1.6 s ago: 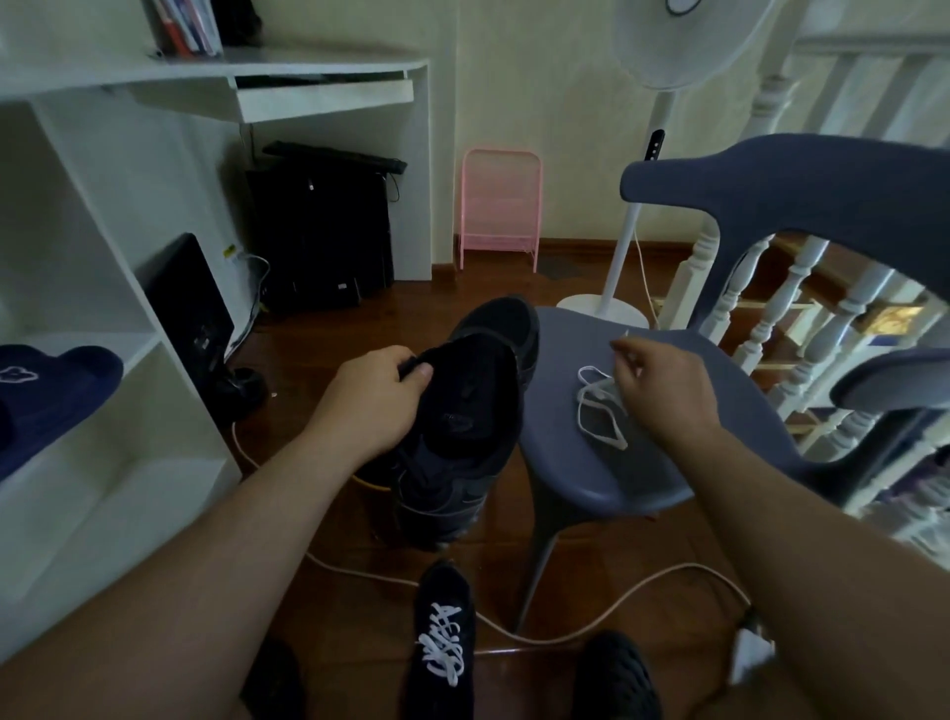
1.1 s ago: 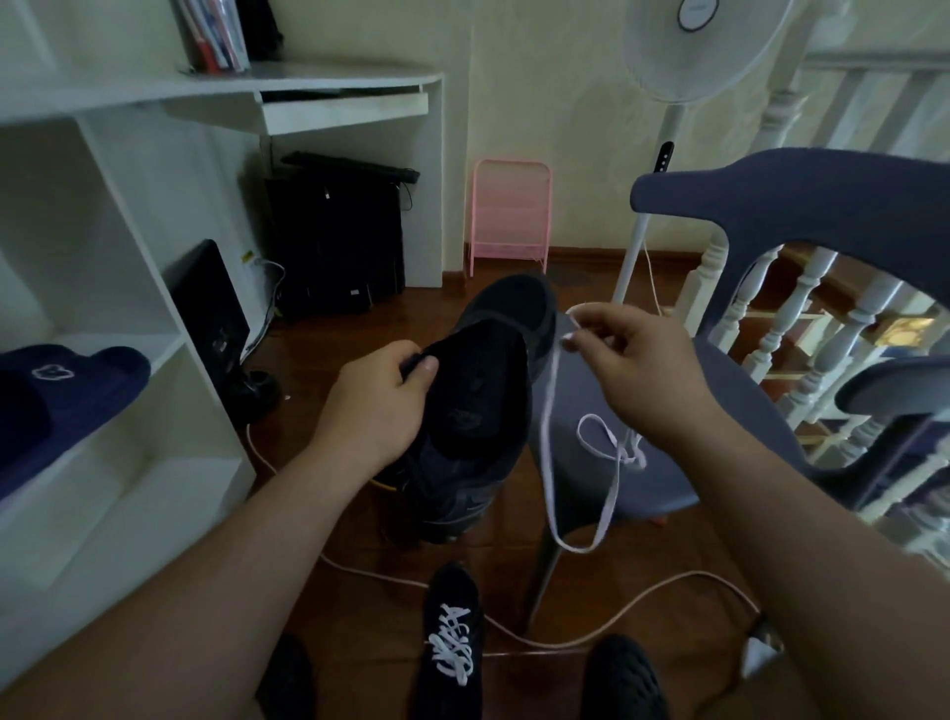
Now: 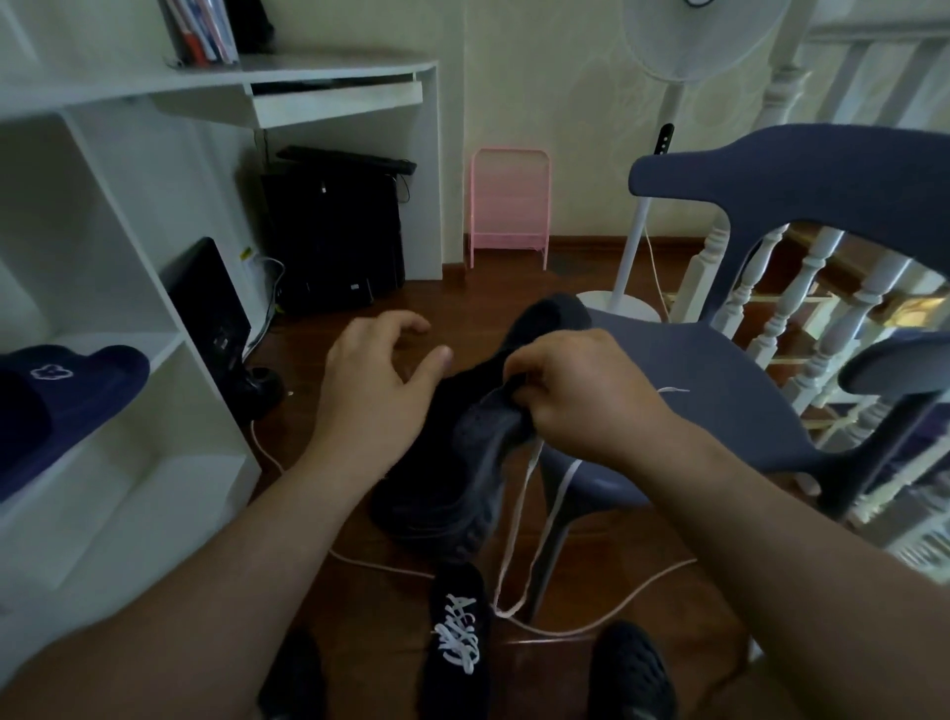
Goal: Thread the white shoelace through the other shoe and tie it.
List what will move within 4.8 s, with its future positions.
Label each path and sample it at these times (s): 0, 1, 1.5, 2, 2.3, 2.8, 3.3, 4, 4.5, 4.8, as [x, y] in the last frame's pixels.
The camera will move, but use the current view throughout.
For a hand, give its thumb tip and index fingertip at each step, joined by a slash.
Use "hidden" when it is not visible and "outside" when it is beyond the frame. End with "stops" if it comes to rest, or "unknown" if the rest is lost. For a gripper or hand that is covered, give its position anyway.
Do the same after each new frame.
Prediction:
black sneaker: [468, 430] [469, 353] [451, 335] [450, 332] [452, 329] [491, 329] [508, 414] [487, 438] [493, 443] [500, 449]
white shoelace: [520, 520] [509, 508] [487, 509] [512, 509] [478, 541] [515, 370] [516, 387] [498, 406] [533, 593] [553, 584]
left hand: [441, 344]/[433, 327] [467, 376]/[472, 340] [458, 363]/[457, 337] [469, 367]/[479, 365] [462, 362]/[472, 372] [495, 380]/[522, 390] [470, 384]/[481, 373] [467, 376]/[470, 368] [479, 375]/[486, 361] [486, 376]/[482, 343]
right hand: [515, 383]/[499, 383] [511, 341]/[499, 337] [492, 344]/[479, 341] [495, 354]/[506, 335] [463, 397]/[497, 390] [525, 336]/[544, 367] [542, 340]/[564, 379] [519, 382]/[544, 382] [481, 377]/[485, 378] [502, 366]/[521, 390]

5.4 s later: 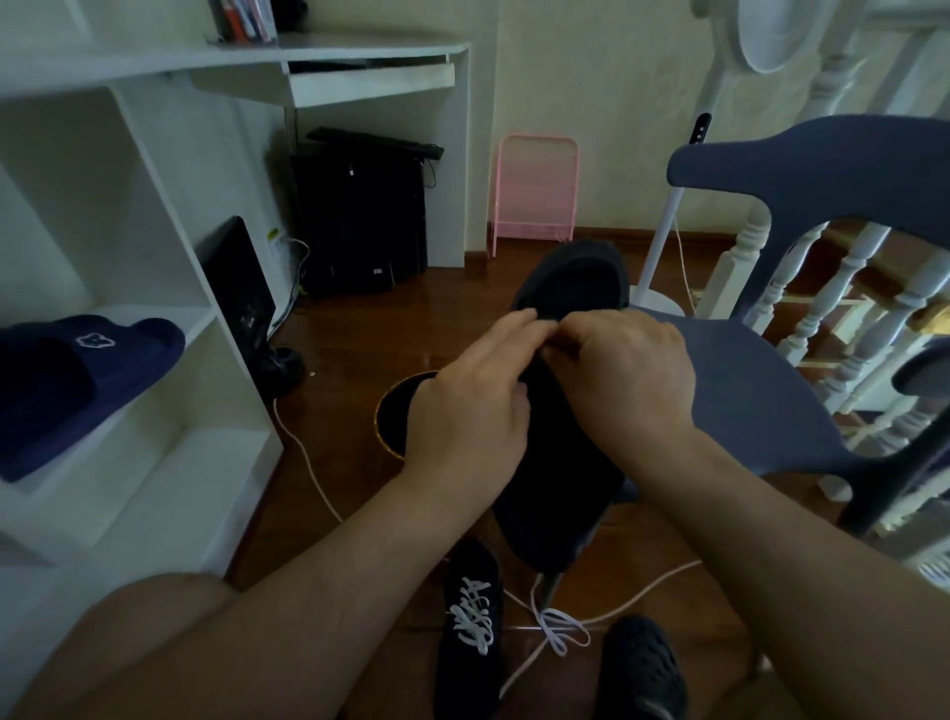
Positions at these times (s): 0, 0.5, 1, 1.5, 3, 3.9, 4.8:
black sneaker: [552, 423] [553, 426] [572, 449] [530, 494] [495, 326] [469, 235] [477, 369]
white shoelace: [552, 621] [557, 620] [569, 624] [606, 462] [489, 266] [408, 185] [462, 300]
left hand: [517, 381]/[545, 312] [503, 374]/[524, 299] [527, 406]/[555, 315] [533, 418]/[526, 435] [406, 275]/[435, 285] [373, 448]/[379, 468] [467, 338]/[422, 325]
right hand: [547, 335]/[557, 343] [529, 343]/[542, 326] [541, 342]/[536, 347] [491, 323]/[496, 331] [530, 265]/[542, 287] [534, 166]/[549, 227] [508, 301]/[522, 342]

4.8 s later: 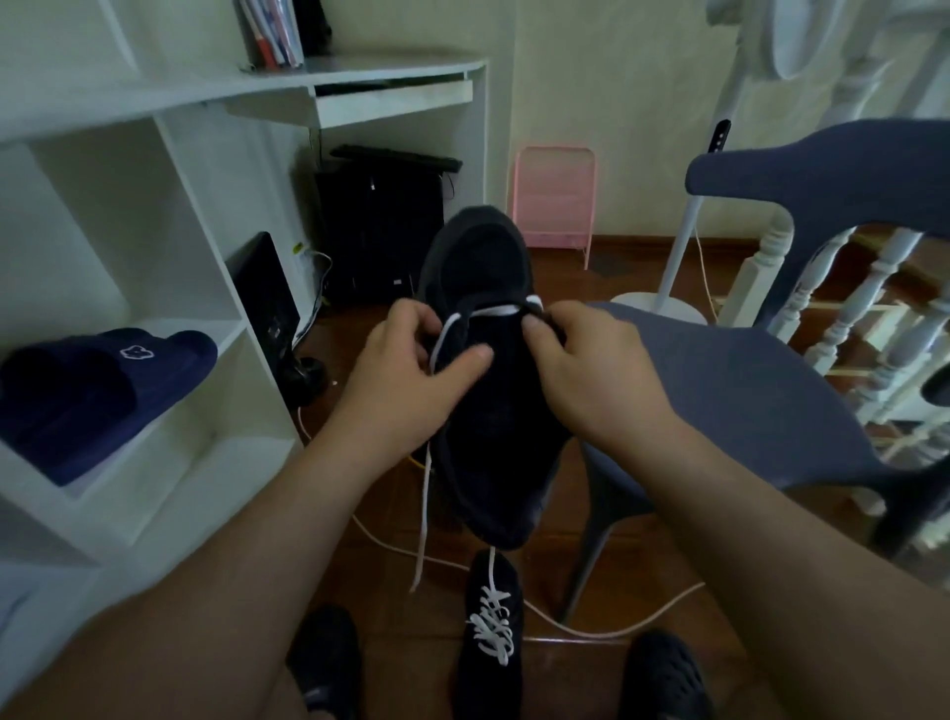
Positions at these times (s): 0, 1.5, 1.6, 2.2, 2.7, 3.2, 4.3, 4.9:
black sneaker: [497, 379] [549, 434] [561, 422] [597, 434] [570, 450] [543, 474] [564, 468] [569, 449]
white shoelace: [482, 312] [546, 371] [558, 362] [503, 319] [548, 391] [531, 379] [538, 394] [487, 413]
left hand: [487, 349]/[443, 337] [516, 370]/[517, 362] [510, 366]/[513, 381] [283, 243]/[296, 251] [498, 367]/[509, 348] [532, 405]/[529, 368] [545, 454]/[562, 471] [429, 359]/[449, 377]
right hand: [527, 313]/[540, 353] [572, 359]/[562, 365] [589, 349]/[575, 353] [621, 360]/[624, 371] [577, 401]/[575, 365] [534, 408]/[523, 407] [543, 410]/[549, 378] [601, 371]/[583, 393]

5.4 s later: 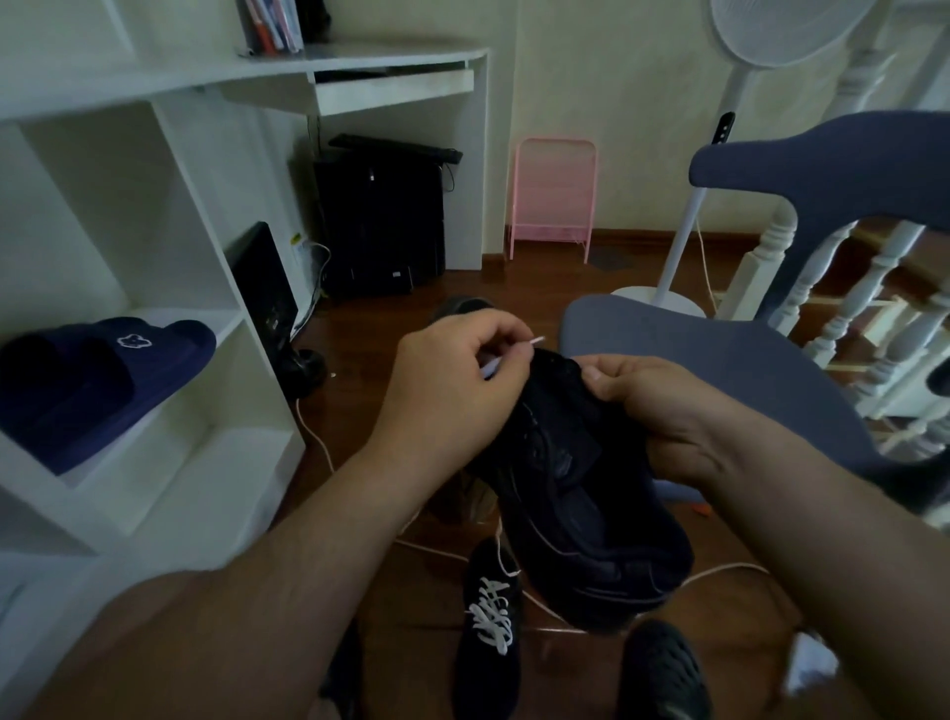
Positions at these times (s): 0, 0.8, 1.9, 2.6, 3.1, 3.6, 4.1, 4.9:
black sneaker: [567, 460] [562, 459] [538, 418] [520, 403] [508, 422] [472, 403] [484, 411] [460, 407]
white shoelace: [512, 353] [514, 374] [532, 342] [541, 337] [544, 354] [528, 350] [540, 364] [523, 371]
left hand: [522, 343]/[533, 340] [533, 362]/[536, 366] [516, 376]/[490, 376] [475, 365]/[479, 368] [477, 360]/[478, 358] [433, 334]/[431, 332] [445, 337]/[446, 336] [427, 335]/[428, 332]
right hand: [581, 379]/[544, 378] [578, 382]/[536, 382] [581, 365]/[569, 334] [621, 322]/[594, 335] [578, 371]/[586, 366] [600, 416]/[611, 419] [569, 392]/[576, 404] [620, 497]/[621, 501]

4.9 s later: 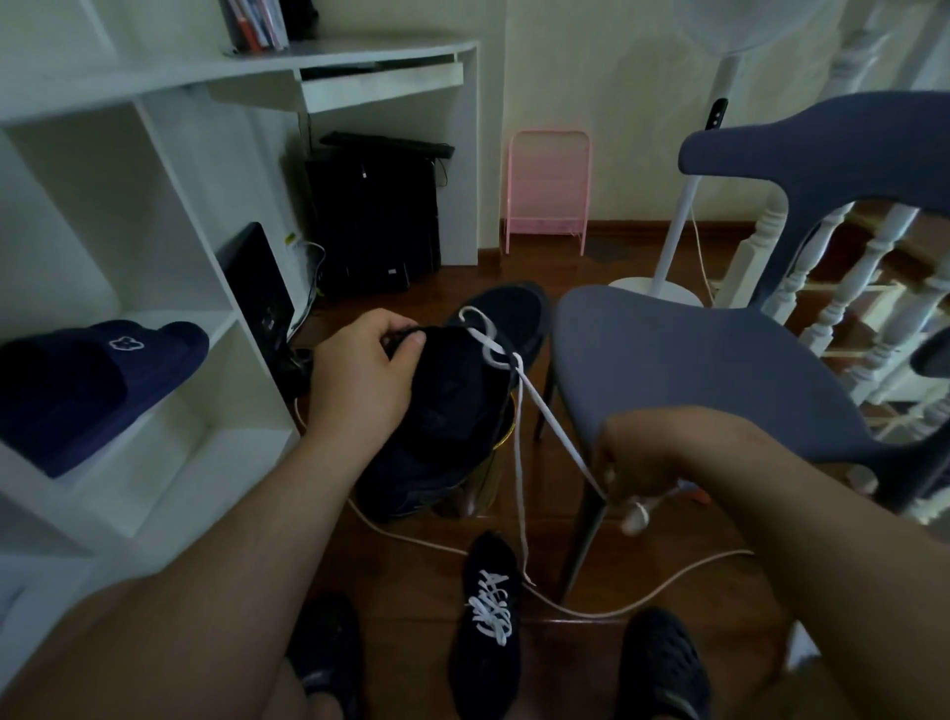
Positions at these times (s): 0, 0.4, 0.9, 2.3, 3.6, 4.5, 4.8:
black sneaker: [448, 401] [467, 409] [460, 415] [523, 464] [518, 376] [539, 393] [560, 370]
white shoelace: [512, 364] [513, 351] [529, 384] [607, 472] [521, 314] [528, 332] [550, 315]
left hand: [413, 329]/[414, 326] [437, 338]/[439, 337] [431, 335]/[439, 329] [501, 374]/[512, 379] [502, 361]/[484, 322] [507, 364]/[496, 382] [442, 424]/[434, 426]
right hand: [610, 486]/[612, 490] [530, 371]/[533, 370] [572, 431]/[582, 444] [512, 362]/[527, 377] [562, 330]/[558, 355] [562, 319]/[563, 327] [597, 298]/[592, 312]

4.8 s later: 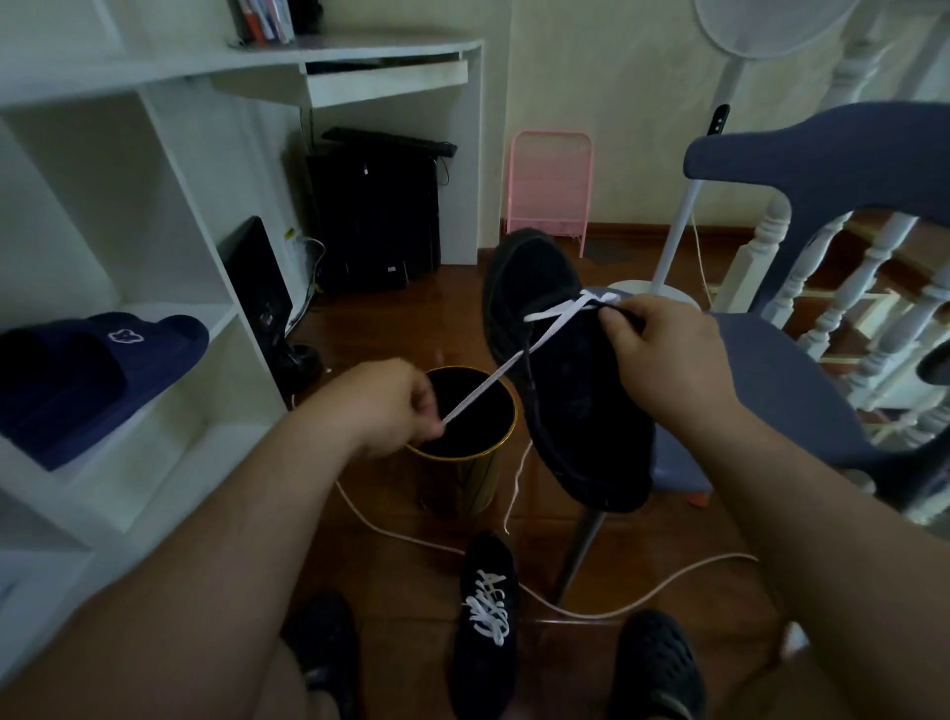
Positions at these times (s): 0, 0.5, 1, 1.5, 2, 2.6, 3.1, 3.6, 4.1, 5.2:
black sneaker: [567, 371] [546, 392] [566, 368] [551, 399] [546, 433] [538, 448] [538, 458] [530, 458] [543, 456] [503, 356]
white shoelace: [558, 316] [540, 325] [556, 313] [535, 332] [511, 366] [513, 349] [445, 515] [502, 372] [518, 379] [524, 306]
left hand: [447, 423]/[440, 425] [509, 365]/[507, 372] [451, 463]/[449, 467] [512, 372]/[510, 369] [446, 335]/[461, 330] [482, 325]/[518, 258] [539, 377]/[546, 322] [534, 368]/[534, 296] [538, 376]/[530, 307] [438, 336]/[438, 344]
right hand: [606, 300]/[600, 314] [573, 316]/[569, 320] [606, 299]/[602, 323] [570, 319]/[582, 341] [568, 381]/[579, 385] [568, 375]/[557, 380] [560, 379]/[545, 391] [560, 379]/[540, 392] [558, 373]/[536, 373] [599, 307]/[590, 322]

